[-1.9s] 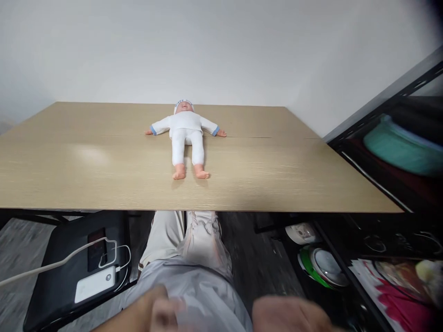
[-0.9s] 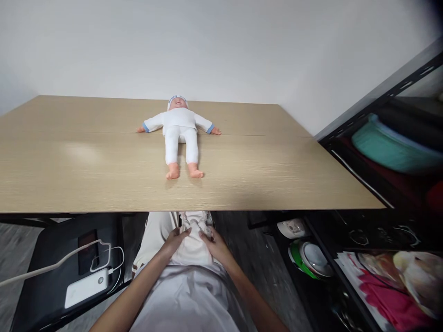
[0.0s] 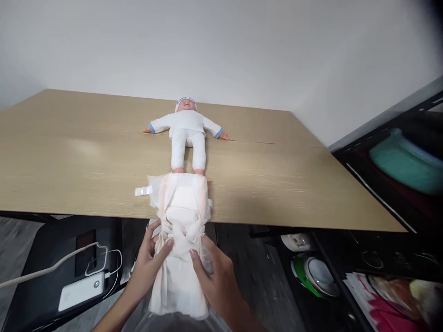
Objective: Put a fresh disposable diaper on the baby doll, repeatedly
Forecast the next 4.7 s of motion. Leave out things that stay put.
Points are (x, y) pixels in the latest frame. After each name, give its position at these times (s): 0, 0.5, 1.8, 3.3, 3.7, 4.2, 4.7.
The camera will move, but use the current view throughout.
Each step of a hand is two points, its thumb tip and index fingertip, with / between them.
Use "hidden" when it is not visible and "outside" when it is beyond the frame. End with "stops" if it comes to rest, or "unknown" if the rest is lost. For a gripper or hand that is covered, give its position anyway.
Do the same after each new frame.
baby doll in white outfit: (188, 130) (188, 130) (188, 126) (185, 110) (184, 123) (183, 129) (183, 129)
white disposable diaper: (182, 240) (186, 234) (185, 215) (181, 165) (179, 160) stops
left hand: (174, 238)/(165, 222) (175, 240)/(168, 227) (198, 164)/(204, 165) (195, 135)/(204, 119) (187, 160)/(196, 151) (170, 167)/(176, 161) (160, 165)/(169, 158)
right hand: (194, 252)/(195, 237) (189, 214)/(188, 197) (176, 209)/(174, 188) (185, 151)/(183, 146) (198, 158)/(191, 138) (203, 167)/(191, 166) (207, 164)/(200, 168)

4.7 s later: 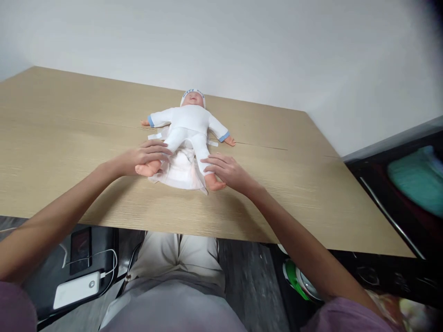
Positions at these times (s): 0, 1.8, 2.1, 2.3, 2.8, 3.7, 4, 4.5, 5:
baby doll in white outfit: (189, 130) (190, 140) stops
white disposable diaper: (182, 167) (190, 136) (190, 146) (190, 148) (190, 149) (188, 148) (188, 148) (191, 148) (183, 151)
left hand: (161, 171)/(172, 163) (183, 113)/(183, 124) (180, 122)/(178, 133) (181, 119)/(179, 116) (212, 152)/(212, 138) (206, 156)/(213, 132) (208, 156)/(213, 132) (190, 133)/(190, 122) (162, 148)/(156, 147)
right hand: (213, 171)/(204, 174) (206, 125)/(208, 133) unknown

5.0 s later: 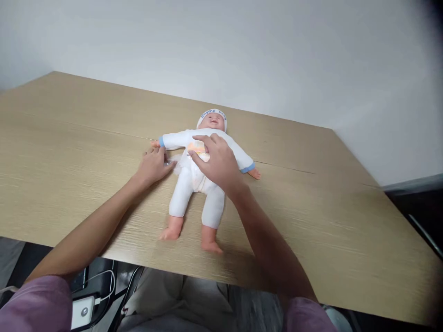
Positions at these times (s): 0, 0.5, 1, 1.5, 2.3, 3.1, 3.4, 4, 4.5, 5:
left hand: (174, 162)/(167, 160) (175, 150)/(163, 157) (197, 139)/(192, 146) (197, 142)/(188, 148) (199, 192)/(186, 188) (200, 186)/(192, 188) (199, 185)/(185, 176) (201, 182)/(195, 180) (203, 183)/(197, 181) (200, 175)/(197, 175)
right hand: (194, 152)/(194, 140) (187, 157)/(192, 137) (196, 149)/(194, 133) (203, 152)/(198, 136) (213, 195)/(213, 192) (208, 193)/(210, 188) (211, 190)/(220, 183) (206, 188)/(214, 195) (209, 186)/(210, 190) (213, 183)/(219, 193)

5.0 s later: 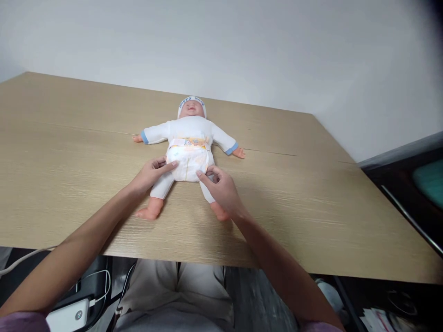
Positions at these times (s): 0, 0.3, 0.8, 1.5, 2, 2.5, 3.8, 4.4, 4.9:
baby doll in white outfit: (189, 146) (189, 146) (191, 147) (192, 149) (217, 226) outside outside outside outside
white disposable diaper: (188, 160) (188, 160) (192, 159) (193, 162) (234, 244) outside outside outside outside
left hand: (181, 163)/(181, 165) (179, 166)/(173, 163) (159, 146)/(152, 137) (167, 138)/(158, 132) (155, 232)/(143, 213) outside outside outside/(217, 321) outside/(240, 329)
right hand: (196, 171)/(204, 180) (199, 171)/(203, 174) (227, 151)/(226, 150) (218, 141)/(221, 136) (234, 178)/(228, 166) (207, 300)/(194, 279) outside outside outside

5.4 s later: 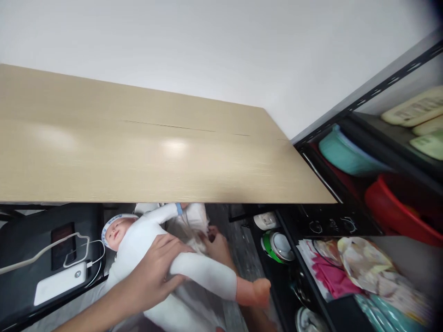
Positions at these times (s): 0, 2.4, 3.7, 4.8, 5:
baby doll in white outfit: (156, 265) (158, 271) (156, 300) (179, 189) (176, 168)
left hand: (189, 276)/(194, 257) (194, 288)/(199, 266) (108, 309)/(98, 281) (149, 169)/(135, 166) (150, 152)/(137, 148)

